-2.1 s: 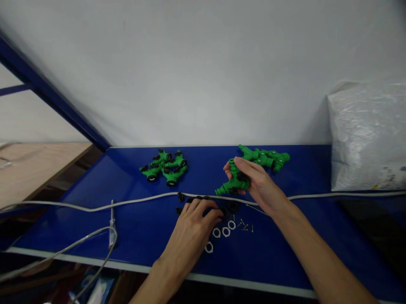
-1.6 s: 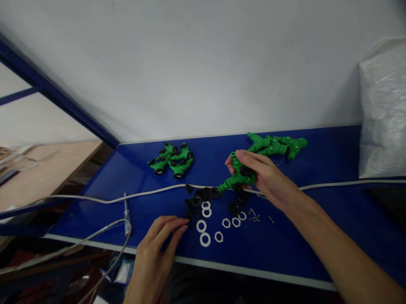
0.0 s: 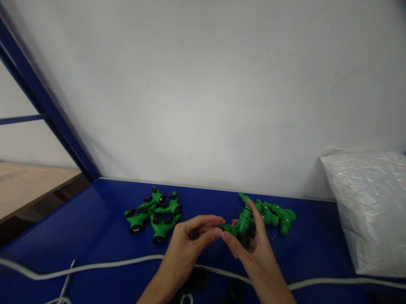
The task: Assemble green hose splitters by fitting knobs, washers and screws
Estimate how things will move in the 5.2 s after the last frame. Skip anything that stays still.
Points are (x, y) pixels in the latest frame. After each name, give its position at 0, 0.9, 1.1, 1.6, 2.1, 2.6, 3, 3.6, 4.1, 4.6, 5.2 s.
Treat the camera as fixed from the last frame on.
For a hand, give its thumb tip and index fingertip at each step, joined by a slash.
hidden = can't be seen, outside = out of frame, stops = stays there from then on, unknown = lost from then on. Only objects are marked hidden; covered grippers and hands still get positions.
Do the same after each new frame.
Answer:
green hose splitter: hidden (236, 235) (235, 237) (231, 238) (227, 232) (198, 215) (190, 217) (199, 228) (211, 237) (215, 236) (218, 228)
black rubber O-ring: (223, 226) (222, 243) (222, 245) (218, 256) hidden hidden hidden hidden hidden hidden hidden
large white washer: outside outside outside outside outside outside outside (217, 242) (218, 240) (214, 245) (218, 239)
left hand: (224, 232)/(224, 223) (224, 246)/(226, 241) (223, 246)/(225, 242) (222, 250)/(224, 259) (220, 230)/(221, 220) (202, 212)/(204, 220) (188, 205)/(200, 203) (200, 213)/(209, 215) (213, 221)/(216, 244) (213, 222)/(214, 229) (215, 239)/(216, 217)

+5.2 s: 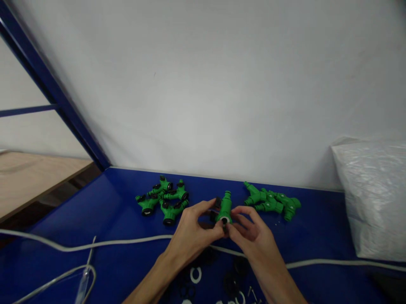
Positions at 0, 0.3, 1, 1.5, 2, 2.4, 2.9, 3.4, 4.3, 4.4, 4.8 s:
green hose splitter: (224, 211) (225, 212) (202, 196) (211, 205) (213, 210) (216, 214) (216, 232) (211, 217) (211, 213) (210, 213) (208, 220)
large white washer: (225, 220) (225, 221) (202, 199) (214, 208) hidden hidden hidden hidden hidden hidden hidden
black threaded adapter ring: hidden hidden hidden (227, 215) (227, 215) (229, 220) (229, 227) (223, 220) (224, 218) (222, 218) (221, 219)
left hand: (222, 221)/(222, 202) (222, 221)/(228, 208) (203, 194)/(203, 187) (209, 197)/(209, 191) (222, 209)/(218, 196) (223, 209)/(222, 202) (221, 218)/(223, 224) (217, 206)/(219, 206) (218, 207)/(218, 203) (216, 206)/(217, 203) (216, 208)/(217, 211)
right hand: (226, 223)/(235, 214) (225, 222)/(235, 215) (212, 264)/(199, 249) (230, 225)/(227, 211) (231, 224)/(224, 216) (234, 217)/(228, 227) (234, 224)/(223, 217) (231, 228)/(216, 209) (224, 227)/(219, 210) (226, 227)/(217, 208) (239, 234)/(216, 217)

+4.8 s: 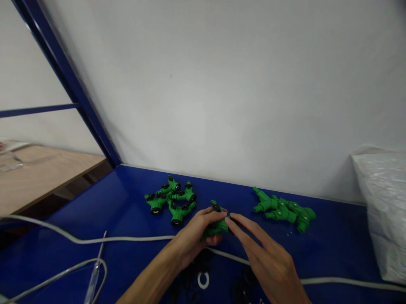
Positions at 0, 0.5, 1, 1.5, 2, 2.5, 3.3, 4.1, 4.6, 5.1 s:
green hose splitter: (218, 224) (217, 233) (219, 225) (221, 221) (214, 218) (214, 217) (219, 219) (209, 208) (216, 213) (221, 212)
black threaded adapter ring: (231, 224) (232, 233) (234, 228) (235, 226) (226, 217) (229, 219) (231, 229) (216, 206) (225, 216) (225, 218)
small white washer: outside outside outside outside outside outside outside (227, 253) (226, 218) (227, 218)
left hand: (227, 212)/(227, 216) (224, 222)/(223, 228) (230, 219)/(228, 217) (230, 217)/(230, 210) (217, 208)/(221, 211) (223, 212)/(227, 206) (230, 220)/(232, 207) (210, 196)/(217, 200) (221, 204)/(219, 200) (221, 201)/(220, 202)
right hand: (250, 242)/(227, 222) (248, 256)/(225, 233) (234, 237)/(227, 226) (234, 233)/(232, 233) (236, 224)/(224, 207) (231, 234)/(227, 227) (234, 216)/(234, 249) unknown

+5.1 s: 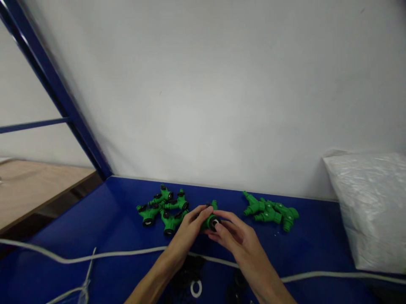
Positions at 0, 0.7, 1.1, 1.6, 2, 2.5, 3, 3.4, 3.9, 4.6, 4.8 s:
green hose splitter: (211, 218) (212, 218) (210, 218) (207, 215) (210, 216) (211, 218) (213, 220) (215, 222) (215, 213) (222, 207) (222, 207)
small white washer: (216, 224) (217, 225) (218, 224) (215, 221) (215, 222) (217, 224) (219, 227) (221, 231) (213, 222) (218, 217) (218, 218)
left hand: (211, 208)/(211, 208) (212, 207)/(213, 210) (210, 207)/(208, 206) (209, 206)/(209, 207) (211, 208)/(209, 206) (211, 207)/(210, 207) (214, 211)/(211, 209) (216, 213)/(213, 209) (209, 207)/(211, 218) (219, 216)/(219, 215) (219, 217)/(217, 218)
right hand: (217, 222)/(210, 215) (216, 223)/(209, 219) (221, 225)/(217, 220) (216, 229)/(209, 224) (221, 227)/(210, 231) (223, 229)/(212, 229) (222, 226)/(222, 230) (218, 227)/(219, 226) (219, 222)/(213, 213) (226, 218)/(219, 206) (225, 220)/(219, 208)

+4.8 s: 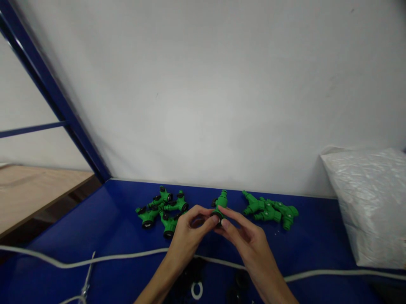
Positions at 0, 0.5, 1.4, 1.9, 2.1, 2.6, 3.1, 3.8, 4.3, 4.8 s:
green hose splitter: (220, 207) (220, 207) (218, 209) (218, 208) (218, 209) (214, 218) (195, 232) (189, 220) stops
black threaded adapter ring: (217, 219) (217, 219) (217, 220) (218, 219) (216, 219) (223, 221) (206, 233) (198, 225) hidden hidden
green hose splitter: (254, 204) (254, 204) (254, 204) (254, 204) (254, 204) (254, 204) (254, 204) (254, 204) (250, 207) (217, 213)
left hand: (218, 217)/(216, 218) (216, 217)/(219, 218) (216, 216)/(215, 216) (218, 220)/(214, 219) (218, 219)/(215, 218) (195, 201)/(200, 196) (141, 186)/(151, 188) (168, 188)/(175, 195) (204, 207)/(211, 214) (211, 212)/(222, 207)
right hand: (224, 220)/(218, 209) (222, 219)/(218, 208) (226, 217)/(219, 210) (226, 217)/(220, 211) (224, 219)/(219, 210) (224, 220)/(220, 211) (209, 236)/(207, 220) (223, 218)/(219, 209) (245, 214)/(235, 211) (236, 223)/(234, 214)

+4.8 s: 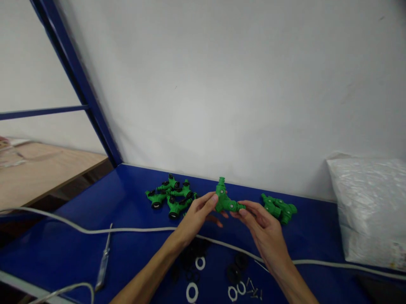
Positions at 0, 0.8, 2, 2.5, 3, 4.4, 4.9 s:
green hose splitter: (224, 199) (207, 191) (224, 211) (226, 212) (228, 213) (207, 207) (206, 206)
small black knob: hidden hidden (247, 207) (242, 209) (239, 208) (215, 202) (214, 200)
left hand: (221, 197)/(229, 195) (216, 195)/(213, 187) (232, 209)/(230, 203) (232, 214)/(234, 204) (237, 220)/(234, 200) (221, 202)/(220, 197) (213, 197)/(218, 195)
right hand: (241, 210)/(238, 203) (212, 250)/(197, 246) (253, 206)/(246, 206) (243, 212)/(241, 204) (239, 212)/(237, 214) unknown

